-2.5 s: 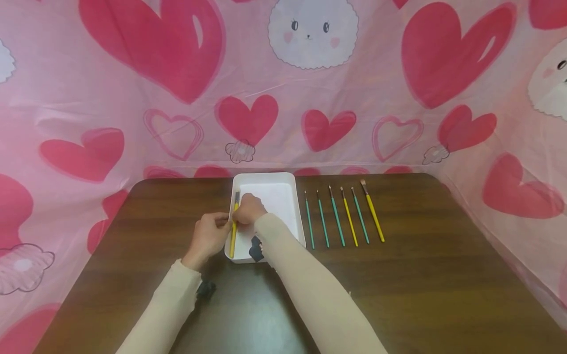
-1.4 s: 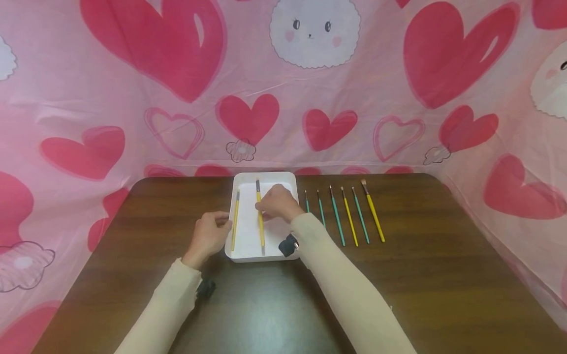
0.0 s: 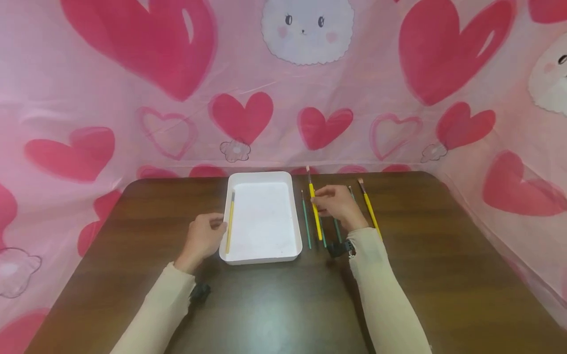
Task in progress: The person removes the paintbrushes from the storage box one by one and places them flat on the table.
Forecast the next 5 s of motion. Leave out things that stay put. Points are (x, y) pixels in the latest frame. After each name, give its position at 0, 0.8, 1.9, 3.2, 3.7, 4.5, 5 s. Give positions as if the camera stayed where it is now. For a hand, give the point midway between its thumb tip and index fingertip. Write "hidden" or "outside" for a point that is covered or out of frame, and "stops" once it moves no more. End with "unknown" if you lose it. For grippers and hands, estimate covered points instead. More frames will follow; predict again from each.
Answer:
thick yellow paintbrush: (315, 205) (338, 202) (365, 201) (379, 202) stops
right hand: (314, 199) (338, 193) (365, 193) (384, 203) stops

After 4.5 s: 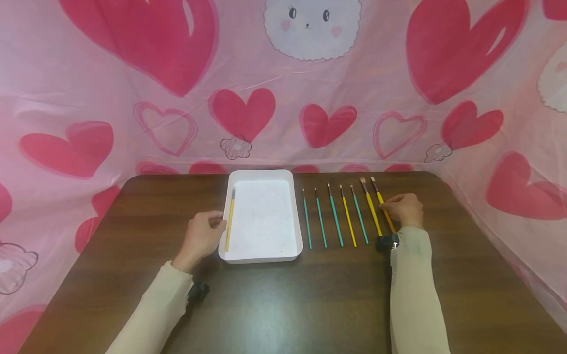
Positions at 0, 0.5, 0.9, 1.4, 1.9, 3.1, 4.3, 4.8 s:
thin yellow paintbrush: (230, 220) (230, 220) (230, 220) (230, 220) (230, 220) (231, 221) (253, 216) (281, 207)
right hand: (388, 206) (388, 204) (383, 193) (341, 185) (301, 186) (228, 215) (252, 213) (280, 205)

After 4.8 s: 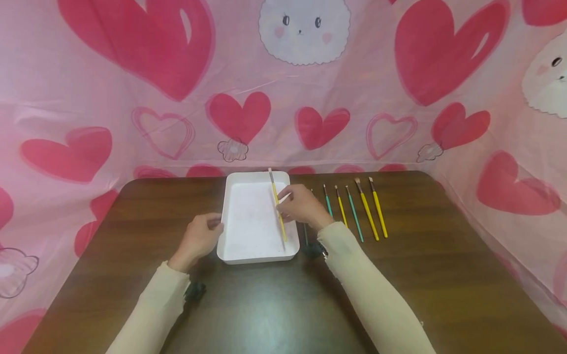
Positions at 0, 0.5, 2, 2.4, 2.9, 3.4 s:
thin yellow paintbrush: (277, 207) (305, 200) (371, 198) (383, 199) (390, 205) (392, 207)
right hand: (277, 205) (304, 199) (373, 196) (387, 200) (393, 205) (396, 207)

